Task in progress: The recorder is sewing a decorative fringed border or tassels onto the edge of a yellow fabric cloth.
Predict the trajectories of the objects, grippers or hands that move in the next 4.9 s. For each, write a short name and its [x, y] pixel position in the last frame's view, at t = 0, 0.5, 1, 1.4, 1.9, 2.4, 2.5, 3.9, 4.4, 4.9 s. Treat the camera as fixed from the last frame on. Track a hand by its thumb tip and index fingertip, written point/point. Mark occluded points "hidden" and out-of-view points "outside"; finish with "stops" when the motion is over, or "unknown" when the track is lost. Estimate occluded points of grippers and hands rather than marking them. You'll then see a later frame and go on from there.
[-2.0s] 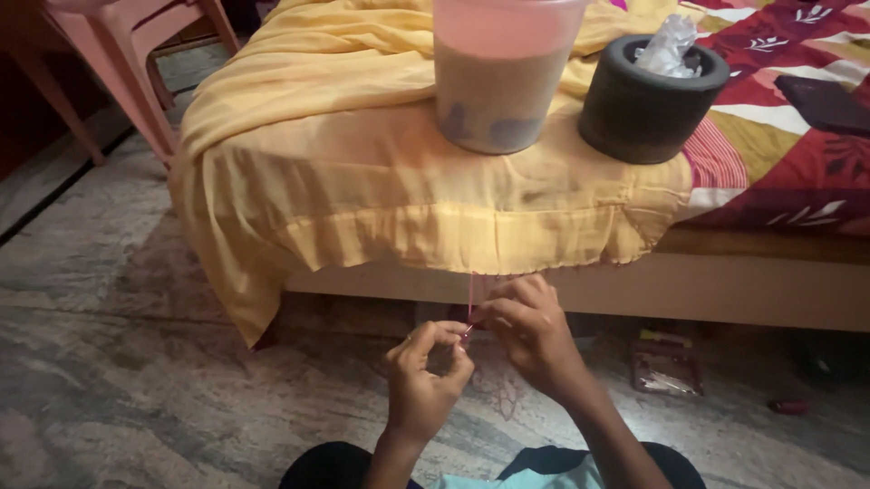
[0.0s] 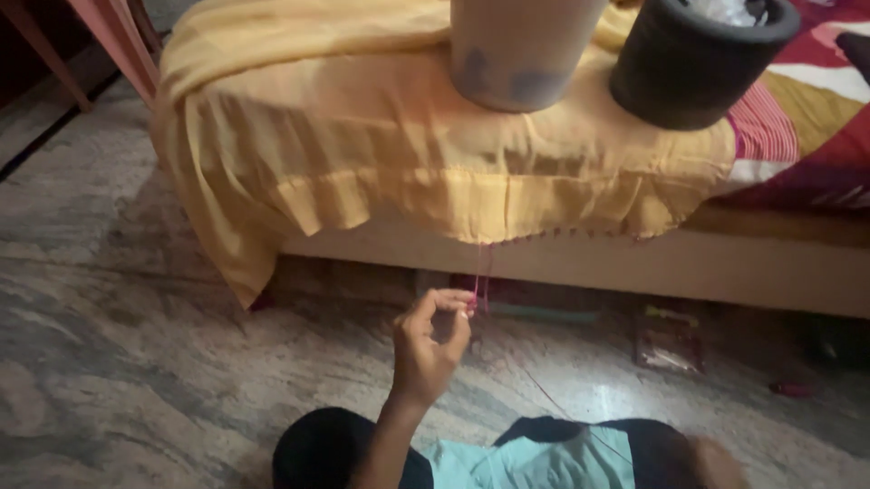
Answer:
pink sewing thread with needle: [480, 296] [472, 295] [458, 339] [463, 283] [463, 311] [466, 269] [464, 271] [507, 253] [493, 241] [481, 252]
left hand: [461, 310]/[462, 308] [456, 307]/[460, 306] [465, 270]/[464, 269] [458, 274]/[458, 275] [456, 271]/[460, 268] [458, 274]/[464, 278] [458, 274]/[466, 277] [498, 263]/[508, 250] [487, 242]/[495, 244] [469, 254]/[475, 248]
right hand: [642, 472]/[636, 454] [474, 397]/[470, 383] [467, 452]/[462, 445] [482, 319]/[483, 301] [462, 366]/[454, 368] [494, 293]/[491, 278] [484, 279]/[481, 268] [519, 244]/[511, 244] [497, 233]/[518, 207] [491, 261]/[493, 246]

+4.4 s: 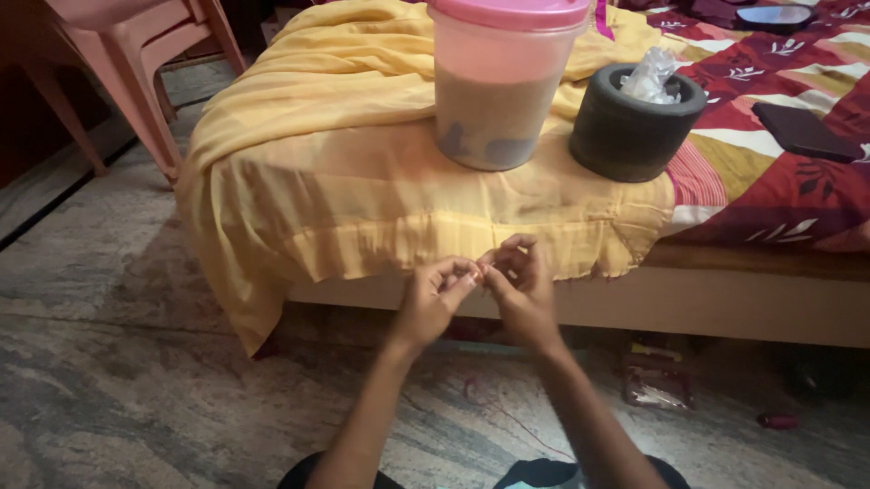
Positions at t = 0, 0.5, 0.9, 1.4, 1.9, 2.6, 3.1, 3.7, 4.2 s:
pink sewing thread with needle: [480, 274] [470, 285] [472, 302] [469, 299] [476, 296] [483, 294] [485, 291] [480, 289] [475, 302]
left hand: [475, 276]/[482, 277] [460, 287]/[465, 282] [449, 316]/[447, 315] [455, 304]/[449, 305] [470, 303]/[468, 298] [482, 274]/[475, 306] [480, 293]/[483, 286] [475, 287]/[477, 281] [454, 308]/[452, 307]
right hand: [483, 268]/[500, 245] [478, 291]/[480, 278] [485, 307]/[482, 303] [490, 300]/[481, 301] [489, 301]/[482, 299] [482, 328]/[475, 317] [494, 291]/[489, 288] [487, 296]/[489, 285] [483, 309]/[481, 305]

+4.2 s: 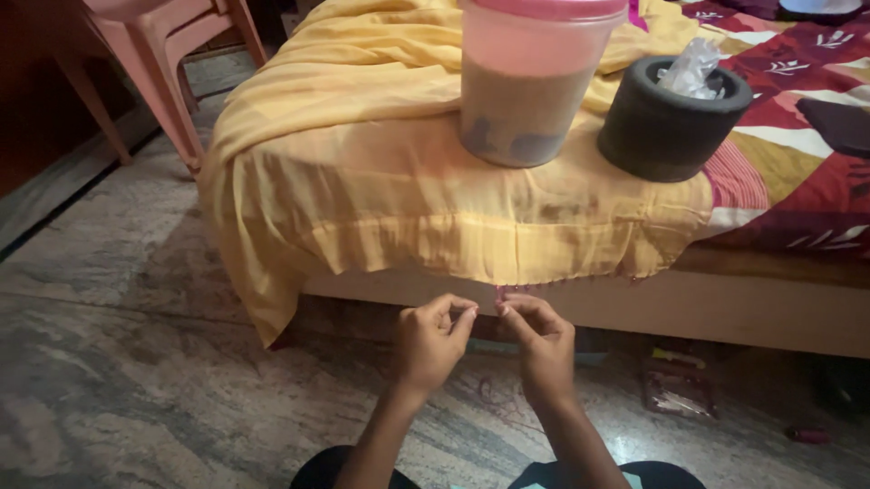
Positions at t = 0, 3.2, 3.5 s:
pink sewing thread with needle: [495, 303] [473, 302] [471, 305]

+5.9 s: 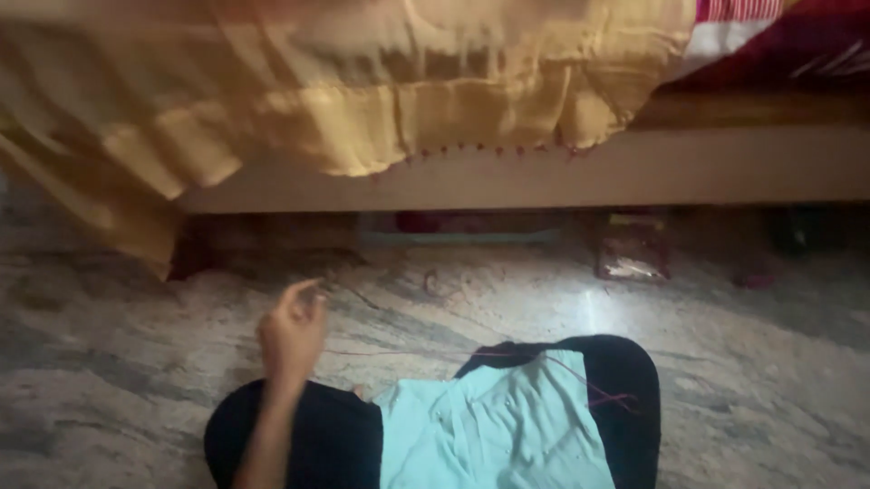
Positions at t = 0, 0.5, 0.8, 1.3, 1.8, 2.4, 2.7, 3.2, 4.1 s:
pink sewing thread with needle: [455, 355] [461, 363] [472, 359] [460, 344] [457, 335] [459, 348] [447, 332] [422, 363] [395, 354]
left hand: [319, 299]/[311, 284] [294, 309]/[289, 303] [295, 313]/[291, 306] [306, 322]/[295, 316] [312, 332]/[302, 323] [358, 315]/[352, 299] [439, 328]/[442, 302] [407, 344]/[412, 330] [376, 347]/[389, 332]

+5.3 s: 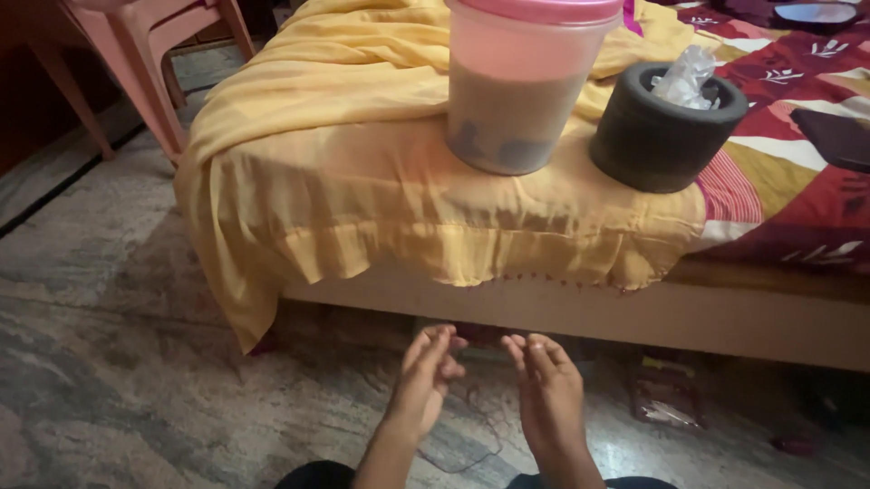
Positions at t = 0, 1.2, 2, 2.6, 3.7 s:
pink sewing thread with needle: [483, 432] [465, 395] [456, 319] [461, 323] [462, 313]
left hand: [443, 333]/[449, 334] [449, 303]/[456, 303] stops
right hand: [535, 343]/[528, 338] [465, 320]/[463, 312] [462, 319]/[461, 312] [464, 324]/[459, 317] [477, 324]/[490, 316]

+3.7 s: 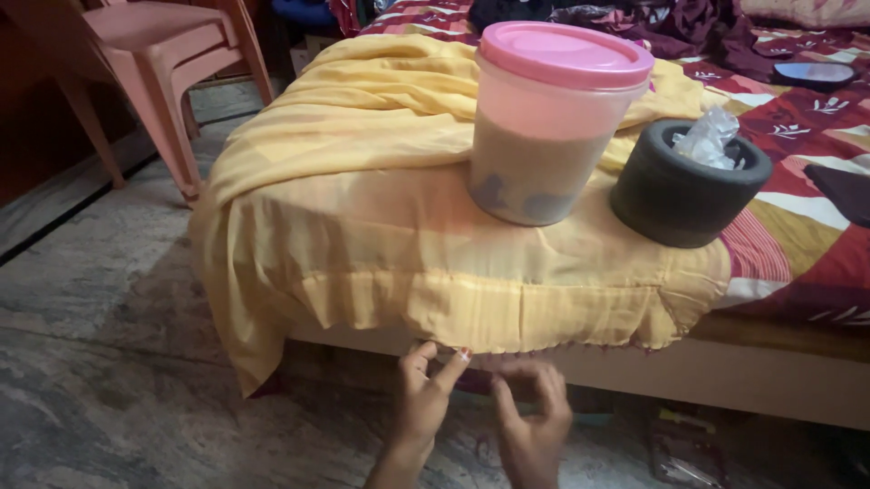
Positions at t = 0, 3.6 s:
left hand: [466, 352]/[467, 354] [475, 376]/[476, 363]
right hand: [492, 377]/[505, 369] [682, 478]/[682, 467]

